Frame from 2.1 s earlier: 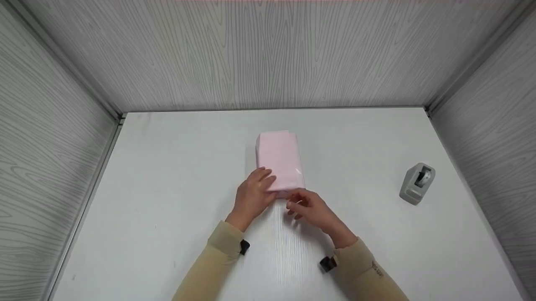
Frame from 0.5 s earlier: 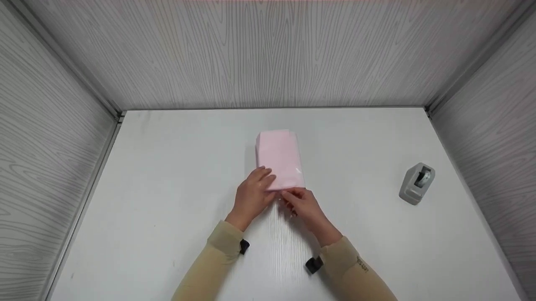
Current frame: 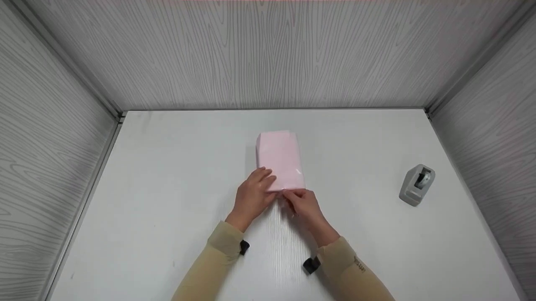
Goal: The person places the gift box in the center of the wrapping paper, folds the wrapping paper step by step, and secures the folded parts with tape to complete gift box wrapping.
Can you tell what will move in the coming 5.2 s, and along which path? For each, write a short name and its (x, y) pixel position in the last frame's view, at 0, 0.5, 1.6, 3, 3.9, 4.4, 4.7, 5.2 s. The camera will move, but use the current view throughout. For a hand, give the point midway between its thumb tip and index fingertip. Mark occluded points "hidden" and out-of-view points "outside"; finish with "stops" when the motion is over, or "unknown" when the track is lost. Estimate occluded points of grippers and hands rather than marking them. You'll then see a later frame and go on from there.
left hand: (273, 180) (273, 180) (273, 181) (271, 181) (272, 181) (269, 176) (259, 166) (261, 167)
right hand: (280, 191) (280, 193) (279, 194) (277, 198) (282, 187) (297, 172) (298, 161) (298, 162)

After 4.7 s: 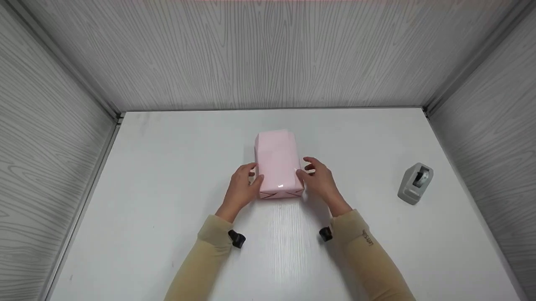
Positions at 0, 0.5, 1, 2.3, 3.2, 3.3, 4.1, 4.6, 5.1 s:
gift box wrapped in pink paper: (279, 165) (280, 164) (281, 168) (284, 178) stops
right hand: (297, 161) (296, 161) (298, 166) (299, 173) (302, 172) (302, 172) (302, 173) (302, 170) (300, 165)

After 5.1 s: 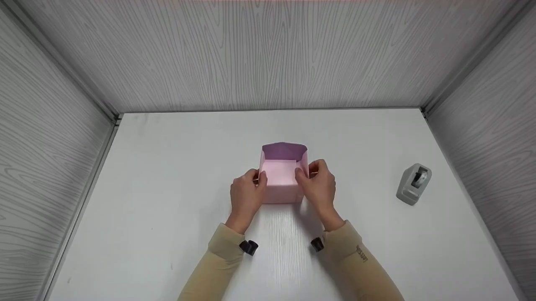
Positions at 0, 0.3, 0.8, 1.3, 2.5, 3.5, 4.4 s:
right hand: (300, 166) (301, 162) (302, 167) (305, 175) (304, 165) (303, 154) (305, 162)

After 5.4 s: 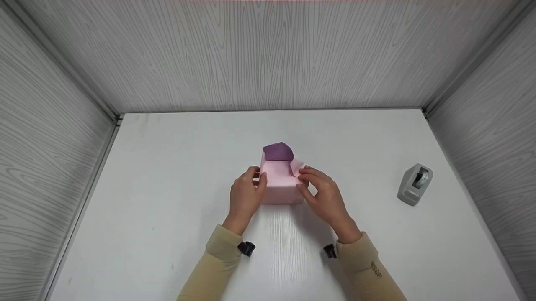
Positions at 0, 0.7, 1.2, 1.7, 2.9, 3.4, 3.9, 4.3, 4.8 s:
right hand: (295, 177) (283, 175) (299, 179) (294, 181) (300, 163) (294, 160) (294, 160) (293, 159) (291, 156)

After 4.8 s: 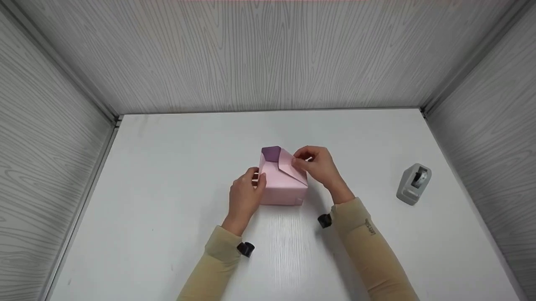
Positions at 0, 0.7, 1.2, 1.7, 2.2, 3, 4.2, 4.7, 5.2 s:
left hand: (260, 168) (260, 169) (260, 169) (260, 168) (260, 168) (260, 168) (260, 169) (256, 174) (256, 179)
right hand: (290, 156) (281, 146) (279, 144) (288, 152) (296, 159) (293, 156) (289, 179) stops

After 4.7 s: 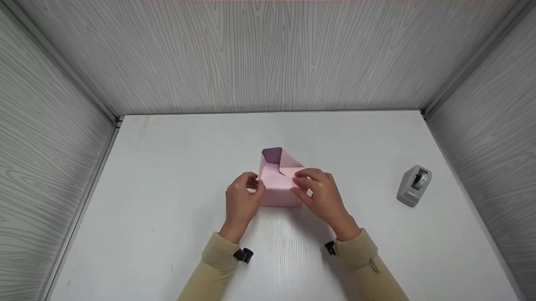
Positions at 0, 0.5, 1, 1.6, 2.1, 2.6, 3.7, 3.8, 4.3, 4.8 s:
left hand: (256, 175) (256, 180) (256, 180) (256, 174) (256, 171) (257, 165) (258, 152) (259, 154) (262, 168) (269, 172)

